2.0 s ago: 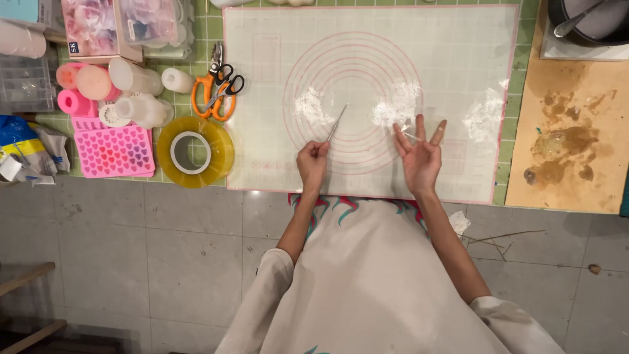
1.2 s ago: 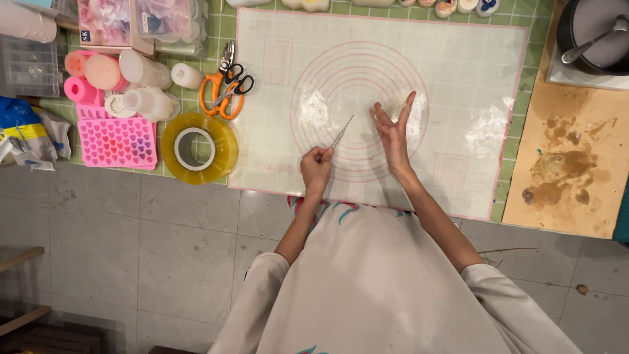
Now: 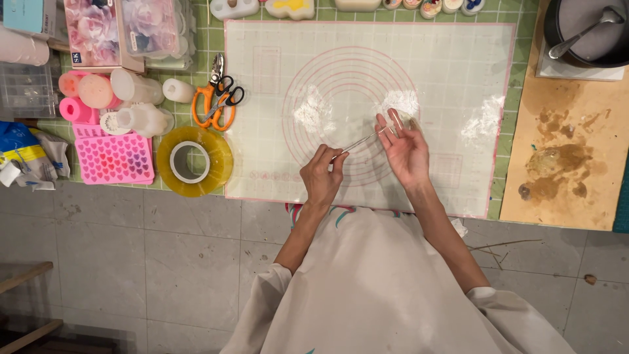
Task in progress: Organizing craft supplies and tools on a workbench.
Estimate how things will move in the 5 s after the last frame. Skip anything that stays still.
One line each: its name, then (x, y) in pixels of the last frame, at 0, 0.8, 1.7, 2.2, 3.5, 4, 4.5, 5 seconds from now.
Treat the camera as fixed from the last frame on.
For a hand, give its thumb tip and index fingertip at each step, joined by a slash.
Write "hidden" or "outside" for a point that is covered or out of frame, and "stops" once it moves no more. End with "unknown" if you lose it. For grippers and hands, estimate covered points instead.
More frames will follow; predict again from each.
slim pointed metal tweezers: (350, 147) (344, 139) (326, 159) (329, 161) (321, 194) (335, 165) (345, 138) (360, 147)
piece of clear sticky tape: (398, 124) (418, 123) (395, 136) (394, 140) (414, 158) (386, 162) (399, 160) (395, 156)
left hand: (346, 153)/(341, 152) (334, 148)/(330, 149) (314, 172)/(313, 175) (317, 173)/(315, 175) (304, 205)/(304, 204) (317, 180)/(316, 181) (332, 150)/(328, 154) (342, 159)/(340, 164)
right hand: (407, 127)/(402, 111) (434, 124)/(416, 114) (410, 136)/(407, 123) (409, 139)/(405, 126) (430, 156)/(422, 141) (402, 156)/(392, 145) (415, 151)/(405, 140) (411, 151)/(400, 140)

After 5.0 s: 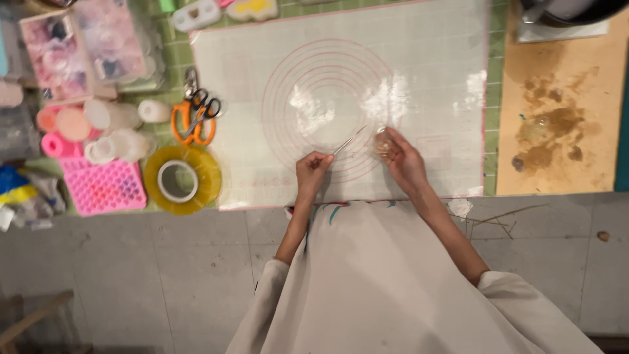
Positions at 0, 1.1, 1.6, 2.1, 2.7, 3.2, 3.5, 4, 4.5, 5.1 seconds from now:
slim pointed metal tweezers: (347, 142) (314, 133) (325, 139) (231, 142) (171, 89) (106, 32) outside outside hidden hidden
piece of clear sticky tape: (384, 146) (549, 142) (433, 144) (466, 167) (402, 142) (403, 162) (391, 146) (361, 144) (341, 142) (387, 175)
left hand: (330, 156)/(329, 161) (299, 151)/(297, 154) (310, 155)/(307, 157) (232, 150)/(244, 152) (180, 85)/(178, 85) (179, 63)/(174, 66) (78, 13)/(79, 18) outside (323, 116)/(338, 116) (378, 174)/(385, 165)
right hand: (399, 138)/(387, 129) (558, 146)/(567, 131) (441, 143)/(434, 136) (470, 162)/(467, 154) (406, 145)/(409, 132) (407, 168)/(411, 157) (398, 154)/(400, 142) (372, 149)/(374, 135) (351, 143)/(352, 139) (398, 177)/(395, 169)

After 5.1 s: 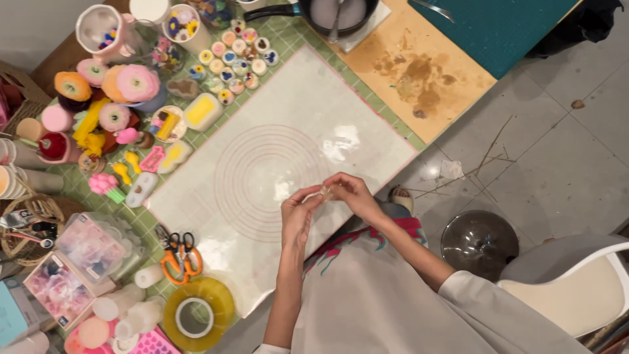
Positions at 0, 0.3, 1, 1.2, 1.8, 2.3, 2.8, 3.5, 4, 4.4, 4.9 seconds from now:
piece of clear sticky tape: (325, 193) (391, 164) (395, 73) (406, 81) (413, 87) outside outside (589, 36) hidden hidden hidden
left hand: (318, 197)/(319, 188) (388, 171)/(382, 164) (397, 82)/(388, 69) (400, 85)/(399, 74) (414, 87)/(411, 86) outside outside outside outside outside outside
right hand: (332, 188)/(326, 185) (404, 167)/(396, 156) (511, 139)/(497, 129) (531, 111)/(517, 107) (546, 37)/(530, 38) outside outside (586, 33)/(589, 37) outside outside outside

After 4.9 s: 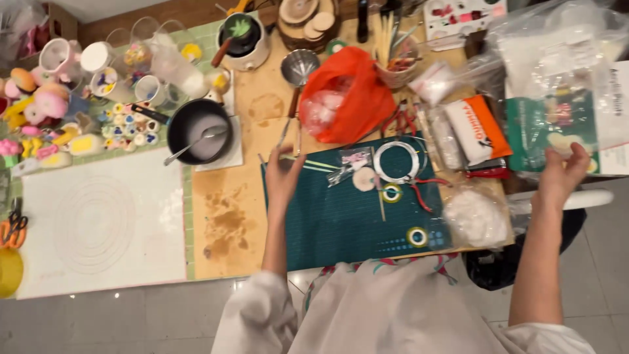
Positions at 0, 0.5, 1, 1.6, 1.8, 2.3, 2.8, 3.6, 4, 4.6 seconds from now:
red plastic bag: (346, 96) (378, 97) (357, 96) (217, 211) (240, 231) (238, 233) (176, 246) (191, 234) stops
small steel pot with wooden handle: (300, 67) (300, 67) (300, 67) (300, 67) (300, 67) (300, 67) (300, 67) (300, 67) (300, 67) (308, 77)
left hand: (302, 157)/(292, 150) (339, 57)/(341, 68) (298, 58)/(304, 65) (178, 261)/(155, 263) (211, 262)/(205, 266) (195, 246)/(190, 235) (159, 285)/(166, 283) (214, 246)/(214, 244) (284, 138)/(280, 131) (306, 108)/(302, 109)
right hand: (548, 152)/(575, 142) (396, 169)/(403, 140) (413, 114)/(411, 107) (305, 210)/(302, 199) (292, 228)/(290, 223) (282, 242)/(277, 235) (201, 215)/(200, 208) (419, 193)/(418, 183) (451, 163)/(450, 154) (404, 173)/(401, 166)

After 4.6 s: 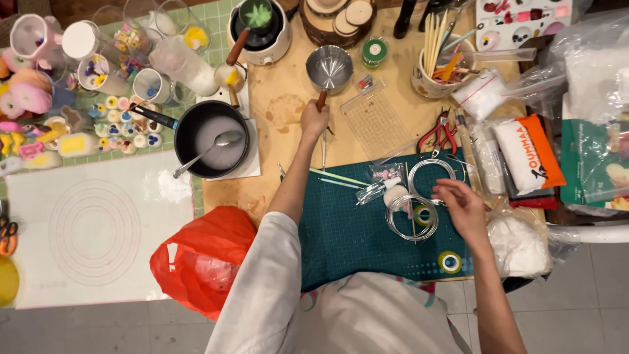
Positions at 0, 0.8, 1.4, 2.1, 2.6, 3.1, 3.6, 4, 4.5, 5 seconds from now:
small steel pot with wooden handle: (329, 68) (270, 80) stops
flat metal scalpel: (309, 141) (309, 141) (298, 145) (315, 130) (403, 134) (423, 52) hidden hidden hidden hidden
thin metal craft pen: (324, 149) (324, 149) (324, 149) (319, 125) (412, 132) hidden hidden hidden hidden hidden
clear ridged plastic tray: (376, 121) (376, 121) (376, 121) (376, 121) (376, 121) (376, 121) (374, 115) (362, 130) (341, 137) (341, 137)
patterned cup of sticks and tools: (440, 69) (440, 69) (440, 69) (440, 69) (440, 69) (440, 69) (440, 69) (440, 69) (440, 67) (430, 57)
left hand: (327, 104)/(321, 104) (273, 113)/(258, 104) (320, 145)/(310, 142) (316, 137)/(312, 132) (406, 146)/(404, 137) (424, 58)/(420, 46) (346, 99)/(343, 89) (329, 127)/(322, 132) (360, 103)/(354, 78) (368, 90)/(373, 78)
right hand: (442, 190)/(438, 181) (440, 196)/(435, 188) (427, 205)/(422, 197) (381, 193)/(376, 187) (399, 163)/(396, 159) (497, 56)/(503, 51) unknown

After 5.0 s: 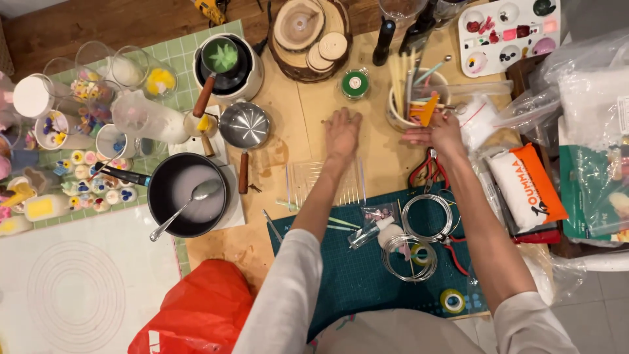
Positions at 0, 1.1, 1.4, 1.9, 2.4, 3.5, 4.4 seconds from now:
green thread spool: (355, 84) (324, 98) (316, 102) stops
patterned cup of sticks and tools: (417, 101) (395, 101) (372, 97) stops
red-handled pliers: (421, 171) (421, 171) (421, 171) (428, 152) (391, 142) (401, 170) (401, 170)
red and black pliers: (436, 171) (436, 171) (436, 171) (429, 160) (422, 149) (422, 149) (416, 156)
left hand: (353, 129)/(357, 116) (334, 113)/(322, 80) (325, 114)/(313, 82) (340, 175)/(309, 151) (319, 263)/(303, 246) (314, 257)/(306, 244) (306, 261)/(302, 252)
right hand: (437, 107)/(420, 112) (410, 111)/(399, 114) (387, 109)/(383, 105) (405, 166)/(441, 152) (383, 155)/(386, 135) (389, 139)/(390, 136) (370, 142)/(372, 139)

